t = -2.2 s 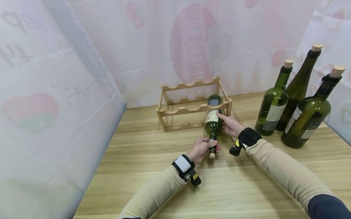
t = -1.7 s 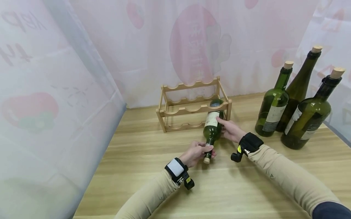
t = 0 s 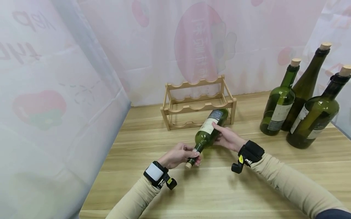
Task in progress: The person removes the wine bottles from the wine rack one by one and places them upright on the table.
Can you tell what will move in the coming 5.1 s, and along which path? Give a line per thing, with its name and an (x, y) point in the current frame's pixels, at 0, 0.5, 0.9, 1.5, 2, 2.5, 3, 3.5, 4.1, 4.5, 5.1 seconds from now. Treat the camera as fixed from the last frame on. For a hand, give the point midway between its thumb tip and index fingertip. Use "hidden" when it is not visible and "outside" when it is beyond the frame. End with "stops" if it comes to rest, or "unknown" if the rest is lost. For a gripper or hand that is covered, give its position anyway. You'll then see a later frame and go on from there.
green wine bottle with dark teal neck foil: (209, 130) (208, 132) (209, 133) (209, 130) (210, 122) (215, 116) (221, 111) (228, 109) (236, 106) (239, 106) (245, 105)
left hand: (195, 154) (193, 157) (192, 160) (193, 159) (196, 153) (202, 147) (210, 142) (219, 140) (227, 139) (231, 138) (235, 136)
right hand: (207, 125) (207, 127) (207, 129) (208, 125) (208, 116) (212, 110) (218, 106) (226, 104) (234, 101) (237, 101) (244, 103)

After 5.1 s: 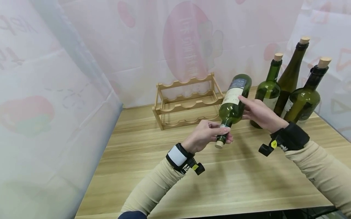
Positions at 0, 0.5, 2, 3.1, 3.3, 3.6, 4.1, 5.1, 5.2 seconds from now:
green wine bottle with dark teal neck foil: (234, 101) (238, 97) (235, 106) (232, 113) (234, 112) (237, 112) (241, 111) (246, 109) (246, 109)
left hand: (226, 131) (229, 127) (223, 115) (225, 123) (228, 122) (230, 122) (234, 121) (238, 119) (239, 119)
right hand: (233, 99) (223, 121) (226, 107) (226, 91) (228, 90) (231, 89) (234, 88) (240, 86) (241, 86)

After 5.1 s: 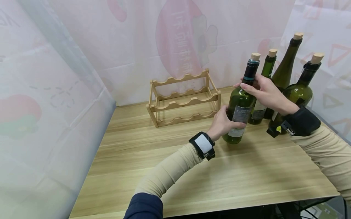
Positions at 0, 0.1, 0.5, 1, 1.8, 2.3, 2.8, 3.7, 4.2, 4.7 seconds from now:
green wine bottle with dark teal neck foil: (241, 106) (241, 106) (243, 105) (246, 105) (249, 104) (252, 103) (254, 103) (257, 103) (259, 103) (261, 103)
left hand: (234, 116) (234, 116) (236, 115) (239, 114) (242, 114) (245, 114) (246, 113) (249, 113) (251, 113) (253, 112)
right hand: (235, 83) (236, 83) (238, 83) (241, 82) (245, 81) (248, 81) (249, 80) (253, 80) (254, 80) (257, 80)

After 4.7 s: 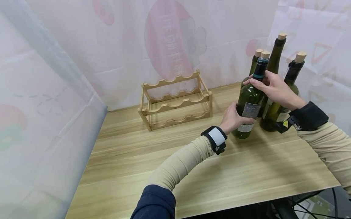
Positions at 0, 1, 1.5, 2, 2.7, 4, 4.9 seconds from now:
green wine bottle with dark teal neck foil: (250, 102) (253, 103) (255, 102) (257, 102) (260, 102) (264, 104) (263, 105)
left hand: (243, 112) (246, 112) (248, 111) (249, 111) (251, 111) (255, 113) (255, 114)
right hand: (245, 80) (248, 80) (249, 79) (251, 79) (254, 79) (256, 82) (257, 84)

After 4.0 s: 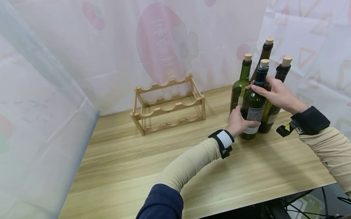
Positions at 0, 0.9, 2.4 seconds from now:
right hand: (246, 85) (247, 87) (256, 92)

